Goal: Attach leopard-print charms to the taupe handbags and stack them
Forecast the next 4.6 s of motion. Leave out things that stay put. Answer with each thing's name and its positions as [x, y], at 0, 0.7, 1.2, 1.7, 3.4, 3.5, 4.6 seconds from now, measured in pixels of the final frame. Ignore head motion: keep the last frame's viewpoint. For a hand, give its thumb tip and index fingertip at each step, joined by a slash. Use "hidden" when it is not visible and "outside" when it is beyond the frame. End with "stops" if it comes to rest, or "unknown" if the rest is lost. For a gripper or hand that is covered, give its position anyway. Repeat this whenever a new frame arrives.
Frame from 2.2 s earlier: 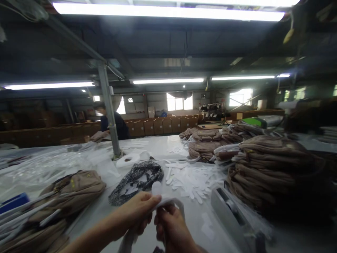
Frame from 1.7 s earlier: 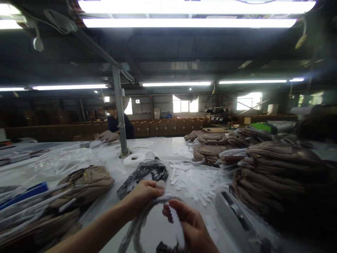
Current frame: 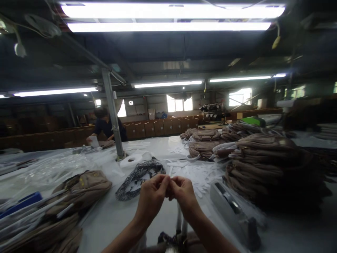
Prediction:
taupe handbag with wrapped handles: [168, 247] outside outside outside [168, 252] outside outside
white serrated tie strip: hidden [168, 178] [169, 171] [162, 165] [175, 164] [181, 167] [173, 167]
left hand: [169, 175]/[170, 184] [171, 171]/[167, 174] [170, 160]/[168, 165] [161, 154]/[160, 157] outside outside outside
right hand: [167, 177]/[166, 185] [169, 173]/[168, 173] [169, 172]/[167, 171] [166, 188]/[163, 183] [203, 213]/[205, 210] [202, 213]/[205, 213] [146, 234]/[153, 237]

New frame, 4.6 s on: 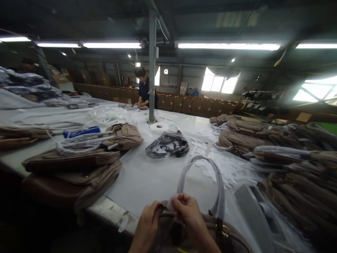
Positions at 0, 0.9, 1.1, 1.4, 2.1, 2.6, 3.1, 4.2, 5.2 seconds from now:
taupe handbag with wrapped handles: [203, 238] [195, 230] [194, 230] [192, 230] [193, 229] [192, 231] [193, 231] [194, 232] [201, 235]
small white paper wrap: [172, 204] [164, 200] [161, 199] [160, 200] [158, 205] [164, 205] [162, 204] [163, 204] [167, 205]
left hand: [160, 206]/[164, 208] [160, 205]/[161, 209] [158, 206]/[156, 197] [157, 206]/[159, 208] [157, 212]/[159, 211] [157, 208]/[157, 212] [160, 205]/[159, 213] [162, 206]/[160, 214] [164, 223]/[168, 210]
right hand: [172, 198]/[176, 202] [163, 195]/[164, 196] [162, 197]/[161, 202] [164, 202]/[160, 204] [163, 208]/[159, 208] [167, 203]/[166, 204] [166, 205]/[163, 198] [166, 209]/[161, 204] [168, 206]/[165, 209]

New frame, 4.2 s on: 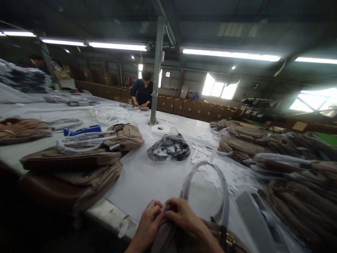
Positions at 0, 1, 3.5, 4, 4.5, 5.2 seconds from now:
taupe handbag with wrapped handles: [197, 239] [205, 243] hidden hidden [200, 252] [199, 246]
piece of clear tape: hidden hidden outside outside [170, 214] [168, 210]
left hand: [165, 211]/[162, 220] [166, 229]/[170, 215] unknown
right hand: [168, 214]/[164, 209] [170, 211]/[168, 214] outside outside [171, 222]/[168, 229] [172, 213]/[171, 221]

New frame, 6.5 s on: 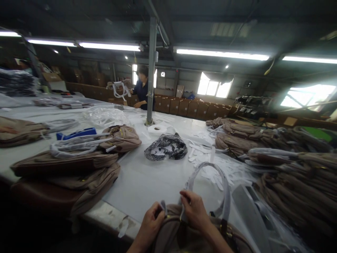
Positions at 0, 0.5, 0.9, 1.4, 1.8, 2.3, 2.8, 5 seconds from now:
taupe handbag with wrapped handles: [197, 235] [201, 237] [204, 236] [204, 234] [204, 235] [200, 243] [205, 245] [195, 224]
small white paper wrap: [164, 207] [167, 206] [172, 207] [173, 205] [173, 205] [170, 212] hidden hidden
left hand: [165, 209]/[165, 215] [165, 213]/[166, 217] [165, 211]/[167, 218] [167, 213]/[171, 211] [165, 228]/[175, 213] [145, 226]/[148, 220] [154, 248]/[160, 230] [148, 222]/[148, 224]
right hand: [182, 199]/[178, 197] [170, 212]/[165, 207] [172, 210]/[169, 213] [172, 206]/[170, 209] [172, 203]/[171, 207] [173, 203]/[171, 207] [169, 230]/[172, 207] [181, 210]/[176, 212]

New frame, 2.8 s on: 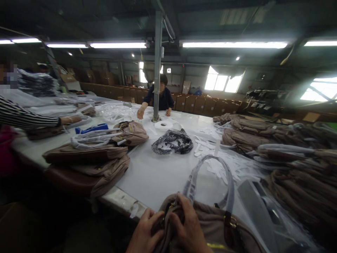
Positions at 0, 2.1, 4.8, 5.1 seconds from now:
taupe handbag with wrapped handles: [208, 230] [199, 212] [196, 225] [195, 225]
left hand: [161, 228]/[167, 214] [156, 207]/[155, 209] unknown
right hand: [174, 215]/[177, 195] [186, 199]/[181, 200] [172, 205]/[172, 208] [170, 207]/[168, 209]

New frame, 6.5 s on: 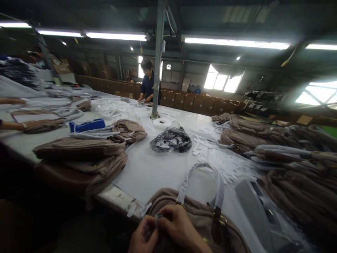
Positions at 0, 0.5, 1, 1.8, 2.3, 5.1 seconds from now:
taupe handbag with wrapped handles: [195, 225] [194, 225] [194, 226] [194, 226] [194, 228] [195, 235]

